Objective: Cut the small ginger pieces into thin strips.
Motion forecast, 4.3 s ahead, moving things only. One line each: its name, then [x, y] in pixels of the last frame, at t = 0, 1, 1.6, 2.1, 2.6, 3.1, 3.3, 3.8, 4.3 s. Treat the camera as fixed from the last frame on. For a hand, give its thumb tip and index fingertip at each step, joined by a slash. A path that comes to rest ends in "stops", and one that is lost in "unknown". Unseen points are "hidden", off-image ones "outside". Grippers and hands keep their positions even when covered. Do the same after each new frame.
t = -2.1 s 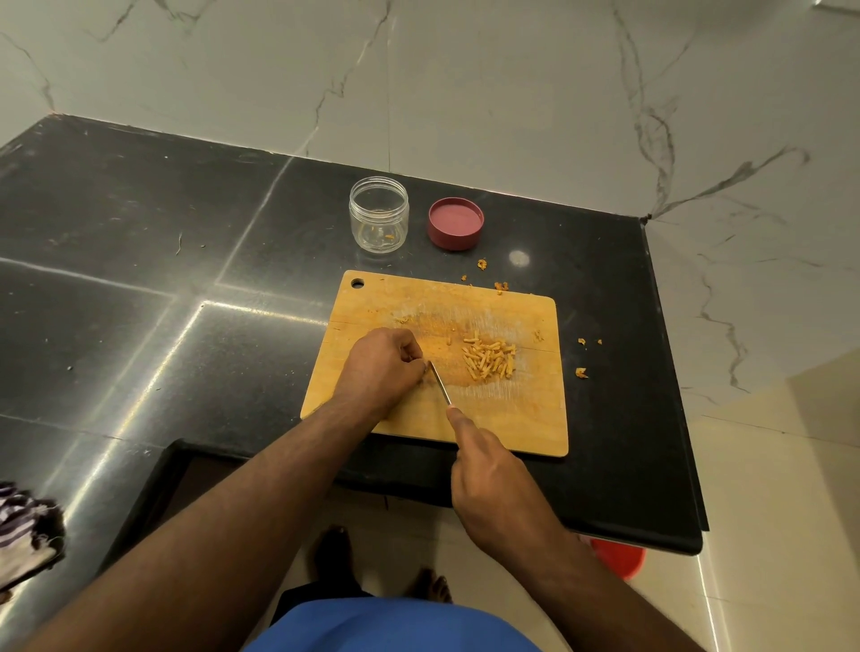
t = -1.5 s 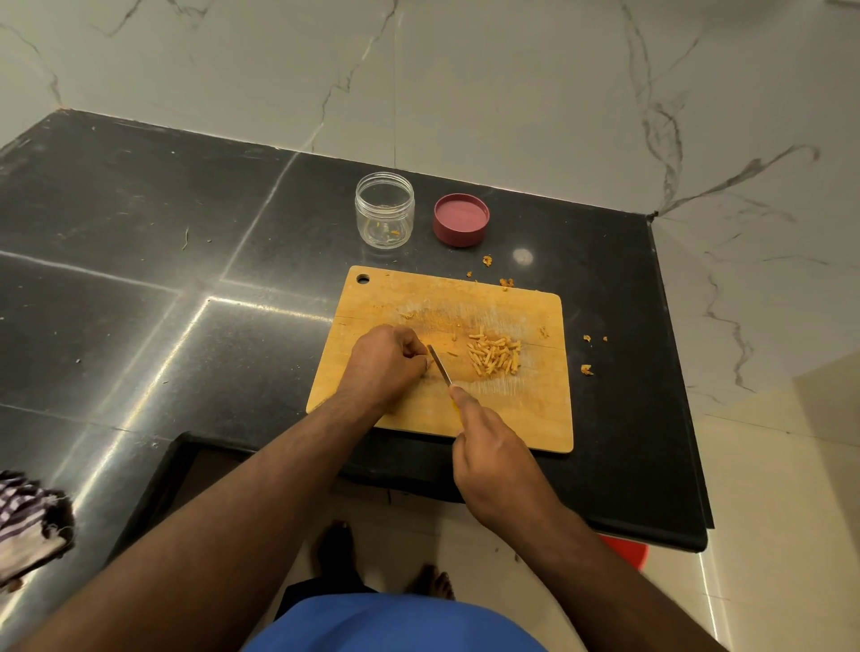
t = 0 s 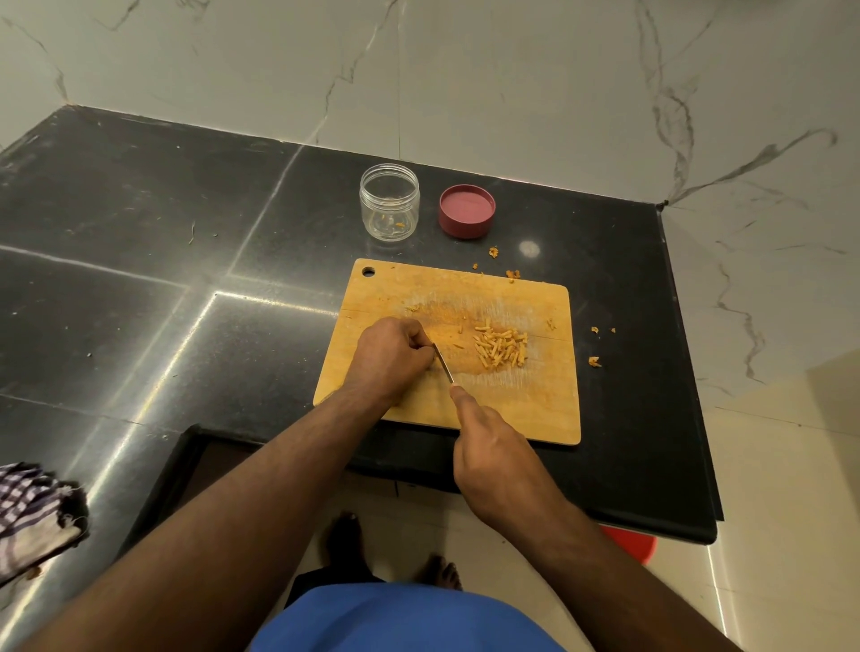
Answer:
yellow-handled knife: [453, 383] [451, 385] [455, 380] [457, 395] [454, 379] [475, 386] [486, 387] [473, 389] [461, 396]
left hand: [429, 348]/[431, 350] [427, 346]/[429, 349] [424, 345]/[427, 347] [422, 347]/[427, 349] [384, 331]/[398, 325] [380, 337]/[391, 333] [376, 338]/[386, 334] [353, 363]/[357, 352] [394, 402]/[396, 392]
right hand: [461, 429]/[452, 378] [458, 431]/[450, 380] [462, 423]/[455, 373] [468, 437]/[462, 389] [462, 430]/[455, 380] [482, 441]/[476, 392] [496, 436]/[490, 386] [484, 435]/[480, 387] [473, 439]/[468, 389]

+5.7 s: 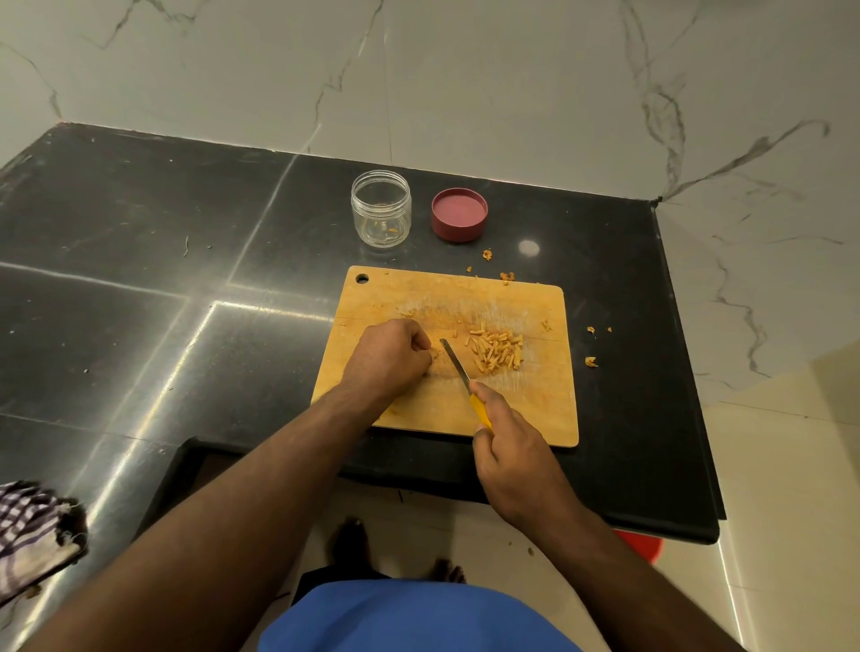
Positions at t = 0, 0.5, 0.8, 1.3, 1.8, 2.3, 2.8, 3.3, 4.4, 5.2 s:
yellow-handled knife: [466, 380] [453, 384] [454, 388] [461, 387] [450, 386] [463, 390] [446, 383] [471, 386] [451, 385] [445, 382]
right hand: [478, 421]/[473, 374] [459, 431]/[450, 379] [462, 438]/[453, 385] [469, 434]/[461, 383] [458, 430]/[450, 381] [469, 438]/[463, 385] [455, 430]/[445, 378] [473, 441]/[467, 387] [458, 430]/[452, 378] [449, 421]/[444, 371]

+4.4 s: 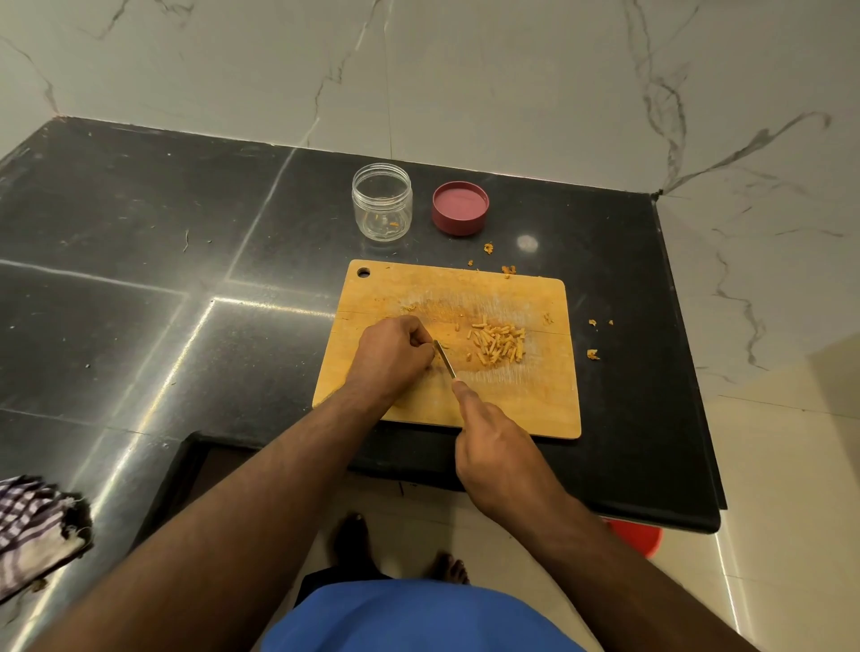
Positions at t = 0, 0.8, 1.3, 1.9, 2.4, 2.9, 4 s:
yellow-handled knife: [454, 378] [448, 374] [467, 392] [449, 379] [462, 395] [448, 379] [478, 382]
left hand: [427, 344]/[430, 344] [424, 345]/[428, 345] [425, 345]/[429, 346] [423, 344]/[427, 345] [424, 344]/[428, 345] [421, 343]/[425, 345] [368, 342]/[385, 335]
right hand: [462, 422]/[455, 371] [453, 413]/[447, 363] [475, 442]/[469, 386] [452, 423]/[446, 371] [468, 448]/[462, 391] [451, 424]/[447, 371] [486, 436]/[481, 383]

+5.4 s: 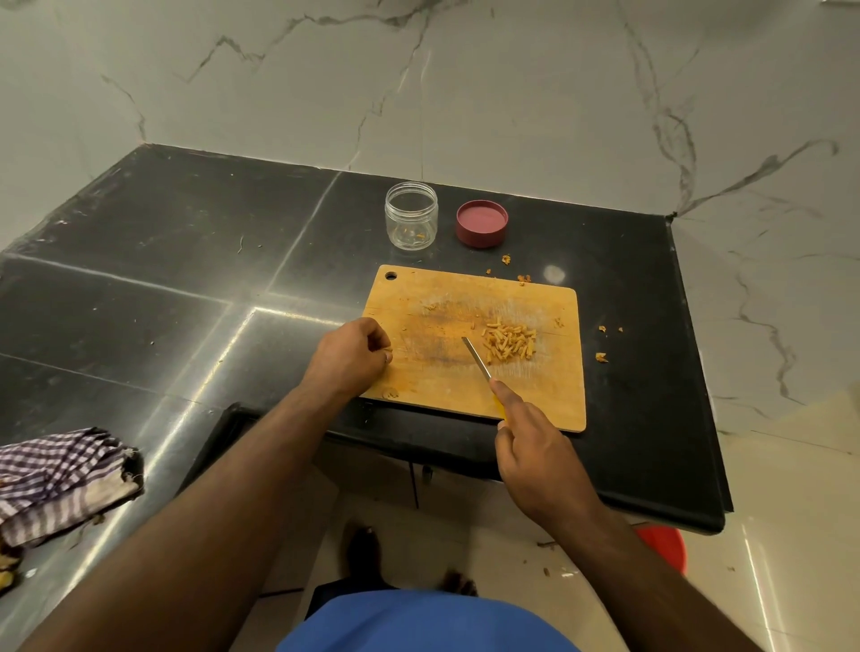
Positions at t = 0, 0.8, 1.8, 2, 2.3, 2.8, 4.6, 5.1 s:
yellow-handled knife: [489, 376] [494, 362] [484, 360] [482, 360] [474, 361] [468, 360] [484, 365] [463, 358]
small ginger slice: [387, 354] [438, 335] [450, 341] stops
left hand: [390, 349]/[388, 341] [440, 341]/[443, 323] [447, 337]/[444, 324] [448, 338]/[445, 328] stops
right hand: [499, 423]/[494, 373] [501, 402]/[500, 357] [492, 393]/[489, 352] [490, 393]/[488, 356] [483, 395]/[478, 358] [474, 396]/[468, 359] [492, 406]/[488, 362] [468, 390]/[462, 354]

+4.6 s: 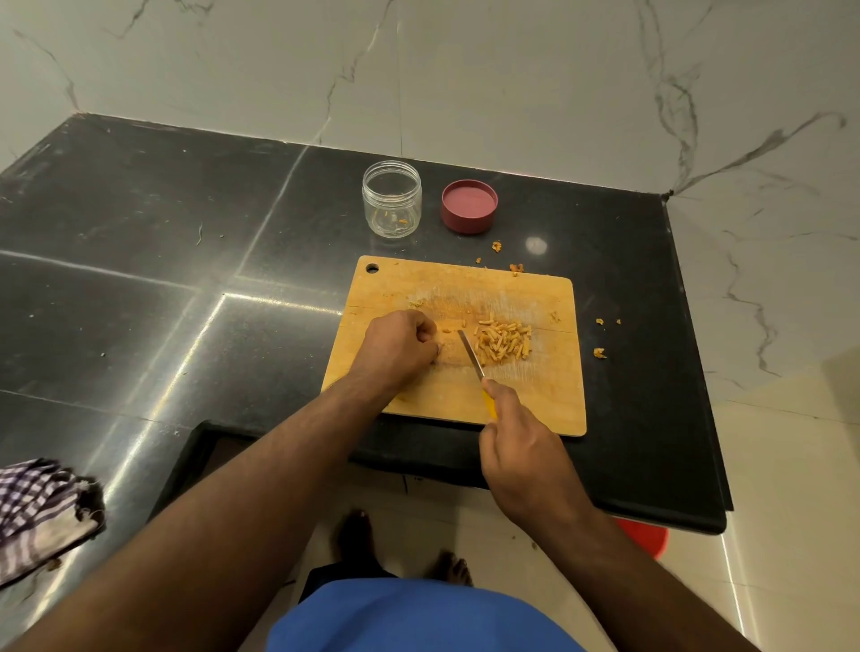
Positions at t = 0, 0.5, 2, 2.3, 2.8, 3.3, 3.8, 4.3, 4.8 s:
yellow-handled knife: [480, 374] [457, 366] [457, 373] [484, 373] [455, 368] [470, 384] [454, 368] [462, 387] [452, 369]
right hand: [490, 420]/[485, 370] [464, 402]/[455, 361] [461, 412]/[451, 371] [499, 439]/[492, 428] [462, 405]/[454, 363] [484, 439]/[476, 406] [462, 408]/[451, 366] [471, 433]/[460, 390] [460, 410]/[452, 366]

